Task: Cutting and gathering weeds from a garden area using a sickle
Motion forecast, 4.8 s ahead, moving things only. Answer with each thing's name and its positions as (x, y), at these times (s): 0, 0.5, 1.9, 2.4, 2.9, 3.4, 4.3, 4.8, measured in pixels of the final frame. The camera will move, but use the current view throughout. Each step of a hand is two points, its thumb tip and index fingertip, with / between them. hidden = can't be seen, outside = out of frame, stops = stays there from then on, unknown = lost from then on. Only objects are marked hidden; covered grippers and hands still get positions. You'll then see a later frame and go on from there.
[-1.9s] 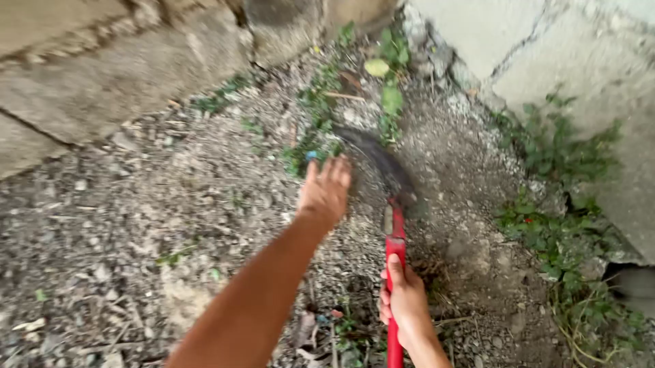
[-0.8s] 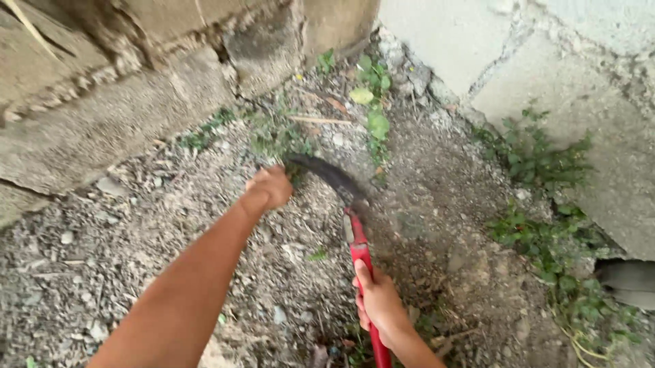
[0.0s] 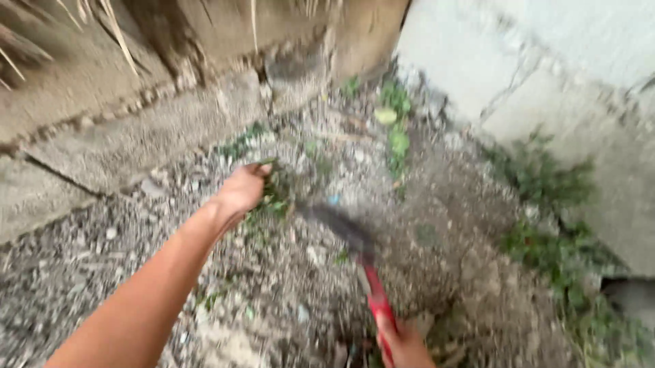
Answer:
red-handled sickle: (372, 276) (427, 240) (504, 271) (459, 233) (437, 249) outside (584, 353) (540, 348)
small green weed clump: (266, 200) (278, 185) (278, 185) hidden hidden hidden hidden hidden
large bunch of leafy weeds: hidden (402, 165) (414, 190) (397, 178) (394, 177) (464, 255) (498, 226) (543, 272)
left hand: (263, 174)/(268, 171) (323, 210)/(326, 202) (413, 194)/(411, 186) (373, 192)/(378, 178) (385, 178)/(379, 176) (500, 280)/(503, 282) (525, 258)/(513, 254) (531, 263)/(526, 269)
right hand: (381, 312)/(383, 344) (432, 275)/(426, 300) (500, 309)/(484, 331) (457, 260)/(449, 283) (439, 278)/(431, 302) outside outside outside

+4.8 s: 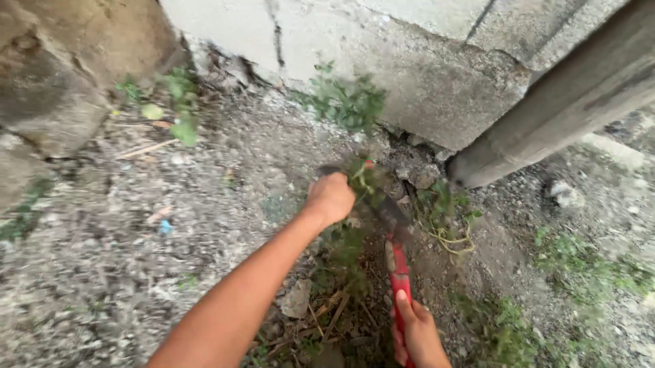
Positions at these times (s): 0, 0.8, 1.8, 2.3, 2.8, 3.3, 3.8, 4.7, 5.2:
red-handled sickle: (396, 256) (429, 221) (369, 216) (395, 183) (399, 169) (372, 166) (338, 181) (242, 81) (218, 104)
large bunch of leafy weeds: (356, 194) (311, 119) (289, 164) (300, 131) (269, 120) (307, 133) (264, 144) (44, 131) (166, 80)
left hand: (343, 192)/(347, 198) (324, 135)/(349, 122) (273, 162)/(284, 166) (324, 147)/(323, 138) (303, 130)/(299, 116) (304, 123)/(300, 122) (248, 138)/(256, 131) (116, 129)/(118, 136) (150, 48)/(146, 71)
right hand: (400, 292)/(394, 317) (427, 256)/(414, 278) (372, 254)/(366, 278) (397, 213)/(390, 235) (397, 199)/(396, 219) (375, 195)/(371, 217) (347, 212)/(344, 235) (249, 107)/(254, 132) (232, 130)/(246, 153)

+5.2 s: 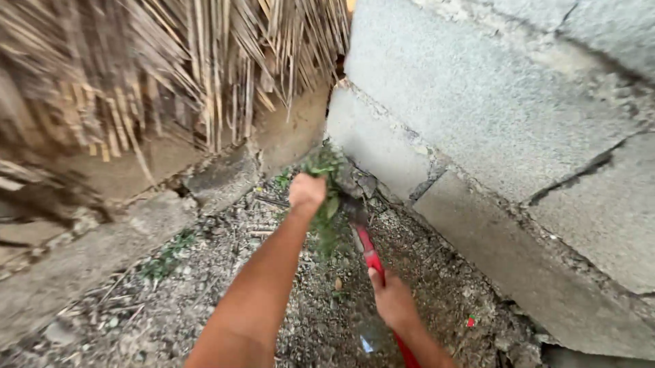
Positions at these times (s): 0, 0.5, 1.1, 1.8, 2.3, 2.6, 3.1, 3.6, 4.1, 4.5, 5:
red-handled sickle: (363, 238) (383, 229) (364, 220) (353, 234) (378, 235) (356, 232) (353, 229) (343, 230) (344, 230) (352, 250) outside
large bunch of leafy weeds: (325, 199) (333, 215) (325, 219) (297, 196) (280, 195) (268, 195) (252, 211) (253, 207) (251, 204) (274, 238) outside
left hand: (326, 175)/(312, 186) (329, 199)/(328, 205) (312, 203)/(310, 207) (286, 188)/(293, 192) (266, 205)/(277, 193) (274, 209)/(287, 188) (278, 225)/(273, 219) (265, 210)/(280, 183) (266, 202)/(266, 207) (266, 227)/(258, 227) outside
right hand: (371, 268)/(373, 288) (384, 262)/(385, 279) (365, 249)/(372, 259) (357, 266)/(360, 278) (379, 265)/(371, 281) (357, 260)/(351, 275) (354, 257)/(350, 275) (346, 257)/(342, 276) (348, 260)/(345, 275) (354, 280)/(348, 300) outside

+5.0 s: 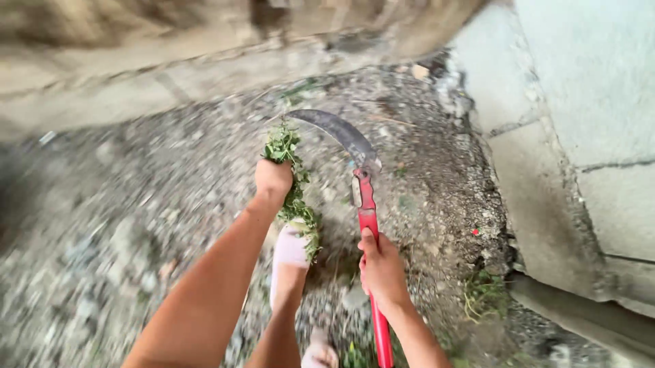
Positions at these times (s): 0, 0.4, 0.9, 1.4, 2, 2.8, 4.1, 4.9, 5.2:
red-handled sickle: (364, 192) (195, 318) outside outside outside outside outside outside outside
large bunch of leafy weeds: (291, 179) (176, 260) outside outside outside hidden hidden hidden hidden
handful of green weeds: hidden hidden hidden hidden hidden (269, 349) (253, 367) (222, 344) (224, 357)
left hand: (287, 162)/(282, 164) (105, 319)/(99, 316) outside outside outside outside/(288, 349) outside/(240, 352) (208, 348)/(206, 337) (220, 359)/(215, 357)
right hand: (367, 229)/(359, 250) outside outside outside outside outside outside outside outside

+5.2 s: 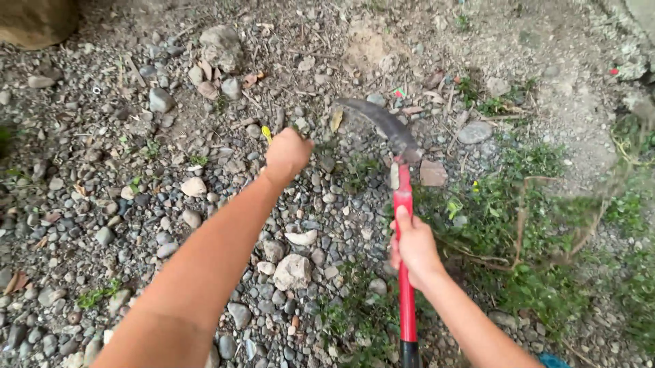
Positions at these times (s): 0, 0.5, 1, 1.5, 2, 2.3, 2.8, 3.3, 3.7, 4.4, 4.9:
red-handled sickle: (402, 179) (390, 171) (383, 151) (411, 206) (415, 243) (407, 258) (450, 268) (442, 247) (451, 254) outside (578, 327)
long forked dry branch: (558, 258) (558, 258) (558, 258) (558, 258) (558, 258) (558, 258) (558, 258) (558, 258) (558, 258) (520, 231) (534, 226)
handful of green weeds: (315, 151) hidden hidden hidden (354, 179) (360, 172) (384, 163) (382, 158) (377, 121) (465, 185) (519, 224)
left hand: (311, 148)/(302, 154) (326, 146)/(323, 131) (314, 121)/(313, 118) (367, 164)/(358, 195) (341, 197)/(342, 196) (347, 182)/(354, 187) (384, 154)/(366, 156) (358, 168)/(363, 167) (374, 134)/(368, 154) (526, 287)/(555, 269) (492, 247)/(490, 250)
right hand: (403, 210)/(390, 229) (394, 201)/(386, 220) (386, 178)/(377, 197) (413, 240)/(401, 258) (419, 281)/(405, 301) (410, 292)/(402, 317) (449, 308)/(434, 325) (439, 284)/(421, 301) (452, 297)/(437, 314) outside (563, 359)/(536, 367)

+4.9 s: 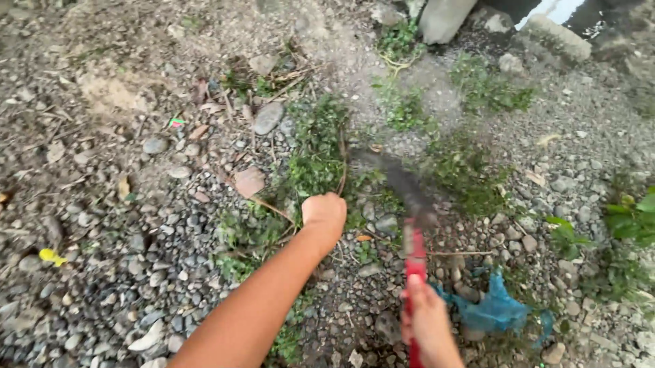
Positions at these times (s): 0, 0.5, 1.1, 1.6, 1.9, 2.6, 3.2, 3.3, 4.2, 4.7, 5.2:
red-handled sickle: (414, 241) (380, 254) (382, 234) (380, 215) (379, 216) (379, 224) (363, 255) (366, 258) (394, 249) (392, 247) (394, 240)
long forked dry branch: (341, 179) (310, 180) (162, 251) (194, 214) stops
handful of green weeds: (322, 189) (298, 224) (173, 288) (139, 303) (139, 303) (139, 303) (139, 303) (139, 303) (139, 303) (139, 303) hidden
bushy green weed clump: (312, 164) (312, 164) (312, 164) (312, 164) (312, 164) (314, 168) (250, 243) (221, 249) (210, 276) stops
green weed tuft: hidden hidden hidden hidden hidden hidden (293, 182) (293, 182) (296, 165) (270, 219) (230, 265)
thin pale stick: (455, 254) (455, 254) (455, 254) (455, 254) (455, 254) (455, 254) (455, 254) (455, 254) (445, 264) (439, 270) (284, 333)
left hand: (329, 214)/(335, 215) (291, 220)/(290, 227) (152, 307)/(156, 258) (331, 211)/(304, 181) (332, 200)/(301, 144) (300, 204)/(308, 209) (218, 281)/(213, 290) (194, 276)/(189, 284) (324, 203)/(315, 196) (286, 272)/(277, 274) (152, 320)/(184, 269)
right hand: (415, 278)/(403, 297) (382, 293)/(369, 314) (383, 273)/(372, 294) (380, 252)/(369, 271) (381, 251)/(371, 270) (382, 261)/(370, 278) (369, 292)/(362, 315) (372, 295)/(364, 321) (398, 289)/(388, 308) (395, 287)/(383, 307) (401, 285)/(390, 308)

